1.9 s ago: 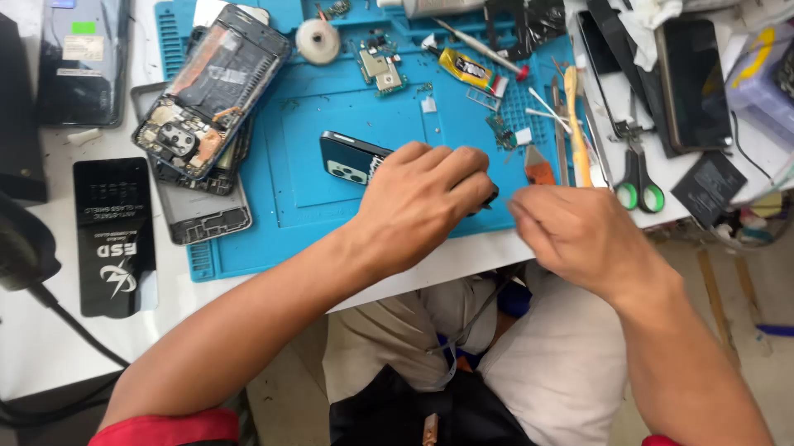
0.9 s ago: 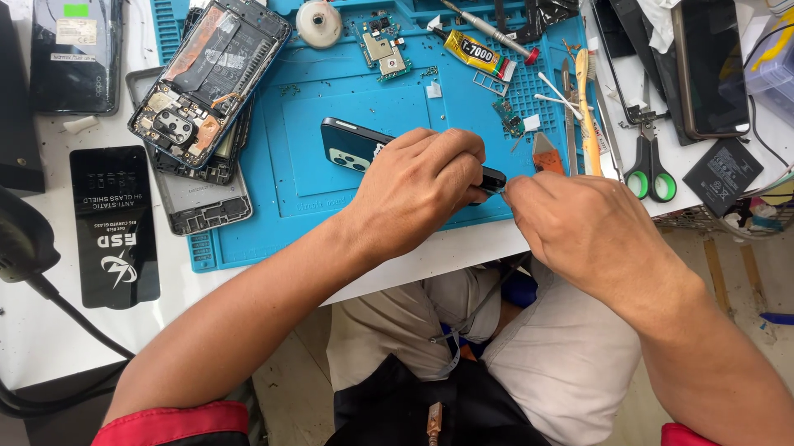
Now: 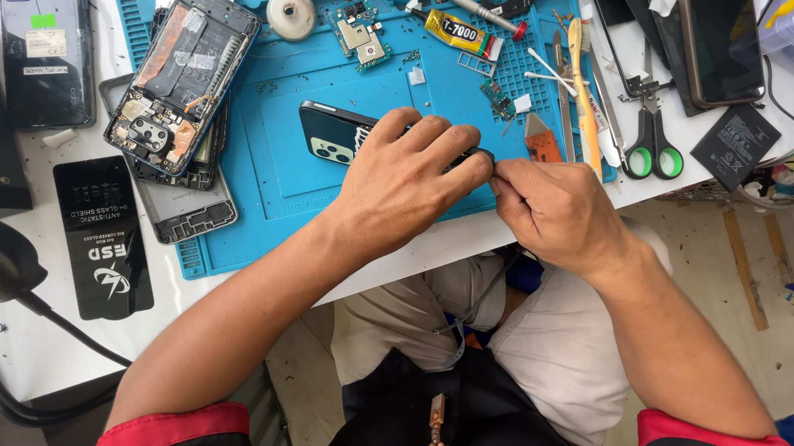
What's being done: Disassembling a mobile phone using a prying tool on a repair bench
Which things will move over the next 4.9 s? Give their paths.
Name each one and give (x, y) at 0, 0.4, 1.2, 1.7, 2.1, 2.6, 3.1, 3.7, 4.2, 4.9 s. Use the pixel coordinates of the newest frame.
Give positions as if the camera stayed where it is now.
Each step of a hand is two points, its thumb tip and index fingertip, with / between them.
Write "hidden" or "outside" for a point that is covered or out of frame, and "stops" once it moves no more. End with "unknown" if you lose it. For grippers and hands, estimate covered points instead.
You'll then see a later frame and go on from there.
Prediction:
left hand: (463, 150)/(471, 163) (459, 150)/(470, 168) (465, 160)/(470, 179) (475, 162)/(473, 169) (470, 158)/(467, 169) (471, 159)/(465, 174) (467, 163)/(467, 175) (464, 163)/(463, 175) (463, 164)/(461, 176) (461, 163)/(458, 181)
right hand: (502, 178)/(513, 197) (500, 180)/(517, 203) (498, 185)/(519, 212) (495, 184)/(500, 194) (498, 184)/(505, 204) (490, 189)/(503, 212) (489, 189)/(497, 203) (487, 196)/(505, 216) (489, 201)/(501, 215) (479, 197)/(503, 219)

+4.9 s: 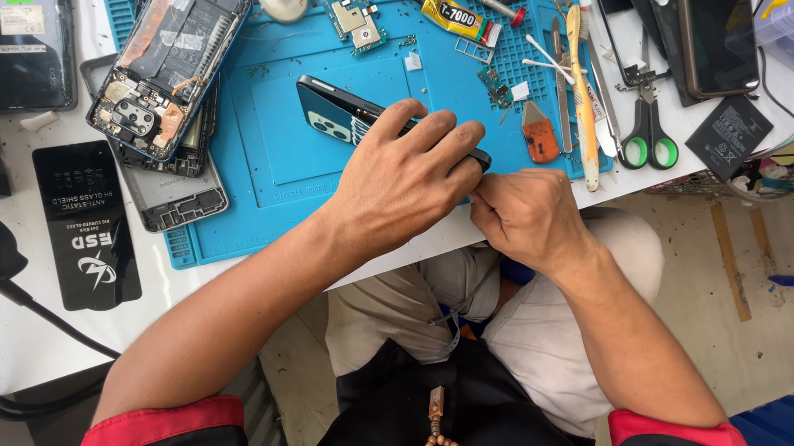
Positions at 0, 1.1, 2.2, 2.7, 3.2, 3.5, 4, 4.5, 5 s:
dark smartphone body: (367, 109) (368, 108) (363, 114) (448, 114) (402, 74) (415, 73) (445, 61) (490, 65) (469, 58)
phone back cover: (350, 124) (352, 121) (344, 125) (434, 148) (408, 127) (402, 122) (419, 130) (434, 139) (449, 146)
thin clear plastic prying pick: hidden hidden hidden (504, 133) (467, 86) (479, 80) (510, 60) (502, 69) (505, 85)
left hand: (459, 150)/(455, 168) (460, 147)/(456, 165) (450, 155)/(450, 177) (469, 145)/(444, 128) (428, 112)/(386, 87) (439, 95)/(415, 82) (455, 50)/(463, 68) (437, 55)/(444, 72) (448, 69)/(457, 78)
right hand: (476, 186)/(500, 208) (477, 185)/(498, 208) (487, 194)/(491, 202) (518, 141)/(490, 107) (491, 92)/(450, 60) (499, 84)/(460, 63) (518, 72)/(480, 40) (516, 78)/(486, 43) (522, 90)/(516, 88)

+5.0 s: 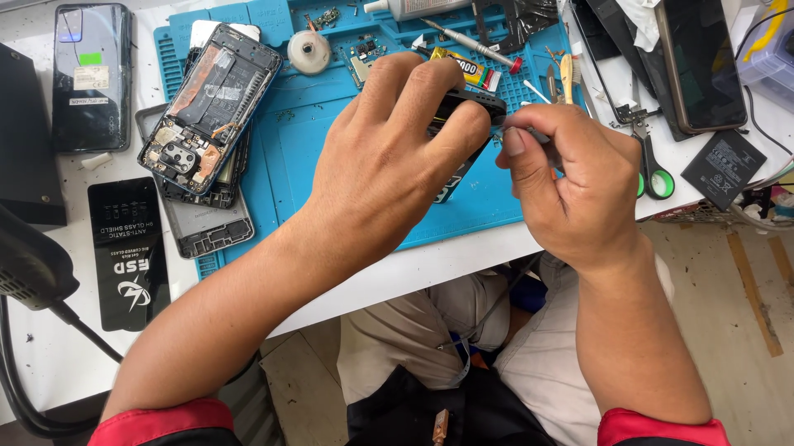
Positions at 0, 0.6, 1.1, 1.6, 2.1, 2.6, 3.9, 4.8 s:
dark smartphone body: (469, 108) (470, 102) (476, 100) (479, 106) (472, 104) (476, 109) (478, 101) (461, 136)
phone back cover: (454, 180) (453, 173) (456, 173) (456, 173) (454, 172) (455, 180) (437, 180) (459, 194)
thin clear plastic prying pick: (501, 128) (495, 127) (489, 134) (484, 146) (484, 158) (481, 161) (477, 147) (473, 183)
left hand: (452, 116)/(460, 124) (457, 114)/(459, 119) (455, 111)/(456, 118) (454, 118)/(454, 121) (452, 110)/(449, 125) (456, 106)/(450, 128) (439, 118)/(439, 118) (425, 177)/(424, 182)
right hand: (515, 132)/(512, 130) (504, 133)/(507, 144) (499, 142)/(497, 143) (501, 147)/(497, 150) (489, 160)/(489, 162) (487, 165)/(485, 166) (482, 164)/(513, 188) (482, 183)/(478, 191)

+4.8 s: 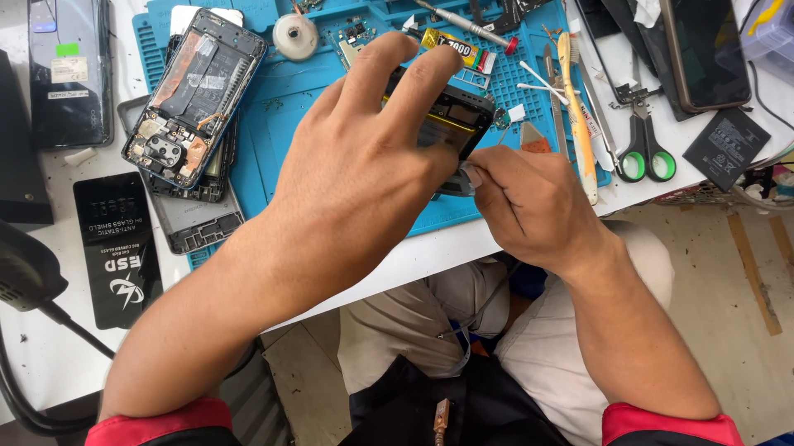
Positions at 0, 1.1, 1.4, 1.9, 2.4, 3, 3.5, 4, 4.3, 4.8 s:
dark smartphone body: (454, 121) (449, 158) (447, 150) (448, 149) (446, 149) (446, 149) (442, 142) (445, 107) (438, 91) (427, 104)
phone back cover: (454, 183) (436, 232) (434, 228) (425, 227) (419, 229) (414, 231) (409, 226) (418, 174) (423, 160) (423, 166)
thin clear plastic prying pick: (469, 171) hidden hidden hidden hidden hidden hidden (467, 185) (484, 196) (521, 93)
left hand: (419, 166)/(417, 172) (402, 212)/(396, 212) (400, 211)/(393, 206) (395, 221)/(399, 204) (388, 229)/(391, 218) (379, 224)/(392, 218) (381, 218)/(391, 220) (400, 171)/(406, 175) (393, 159)/(414, 154) (401, 162)/(388, 148)
right hand: (477, 171)/(474, 179) (467, 194)/(479, 212) (466, 190)/(476, 206) (459, 194)/(473, 212) (459, 201)/(460, 211) (454, 204)/(464, 217) (455, 207)/(463, 220) (484, 196)/(468, 190) (490, 200)/(475, 191) (512, 97)/(522, 77)

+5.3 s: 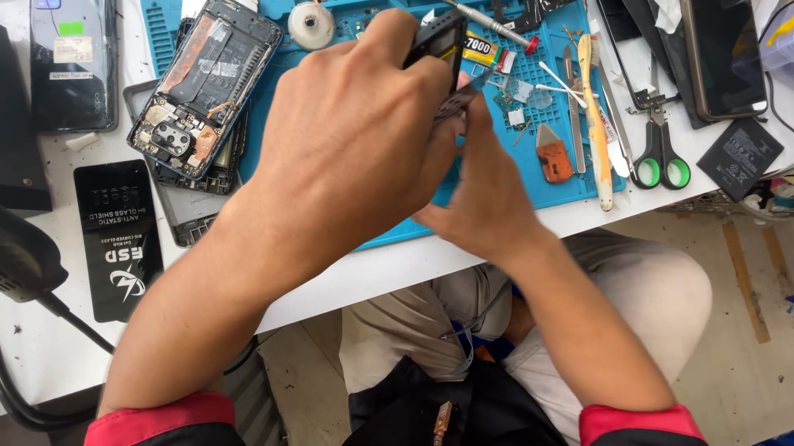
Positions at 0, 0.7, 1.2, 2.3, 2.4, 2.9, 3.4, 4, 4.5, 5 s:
dark smartphone body: (439, 52) (426, 77) (417, 92) (334, 107) (330, 114) (319, 133) (317, 129) (316, 117) (319, 110) (318, 103)
phone back cover: (457, 102) (489, 146) (465, 126) (459, 117) (464, 119) (453, 146) (456, 155) (447, 160) (445, 161) (450, 154)
left hand: (447, 112)/(410, 111) (396, 149)/(511, 4) (427, 166)/(442, 87) (375, 148)/(375, 82) (376, 161)/(373, 82) (367, 167)/(372, 92) (366, 173)/(376, 98) (361, 171)/(373, 97) (360, 165)/(378, 100) (356, 162)/(374, 96)
right hand: (396, 193)/(446, 108) (405, 176)/(423, 109) (399, 173)/(449, 91) (370, 158)/(388, 114) (371, 159)/(389, 116) (374, 163)/(379, 126) (377, 173)/(370, 149) (385, 180)/(378, 132) stops

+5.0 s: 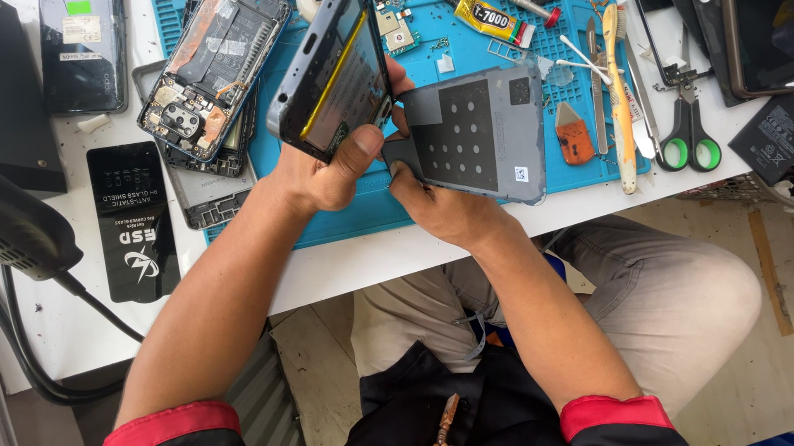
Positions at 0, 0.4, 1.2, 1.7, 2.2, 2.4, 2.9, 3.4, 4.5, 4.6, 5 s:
dark smartphone body: (333, 77) (324, 74) (322, 68) (317, 64) (317, 63) (313, 65) (307, 61) (304, 65) (269, 65) (266, 66) (258, 65)
phone back cover: (469, 134) (471, 128) (469, 115) (471, 108) (461, 101) (459, 100) (460, 98) (457, 101) (469, 90) (472, 90) (468, 81)
left hand: (373, 139)/(391, 70) (364, 134)/(387, 70) (356, 123)/(385, 69) (348, 118)/(386, 72) (343, 106)/(382, 73) (341, 103)/(384, 78) (332, 85)/(374, 68) (318, 83)/(370, 80) (261, 57)/(342, 59) (255, 53)/(337, 57) (215, 27)/(315, 31)
right hand: (399, 166)/(393, 115) (399, 166)/(386, 129) (397, 171)/(388, 131) (398, 172)/(383, 138) (402, 173)/(383, 140) (402, 175)/(381, 137) (405, 177)/(386, 164) (402, 179)/(372, 150) (409, 175)/(376, 141) (410, 176)/(376, 142) (414, 171)/(388, 161)

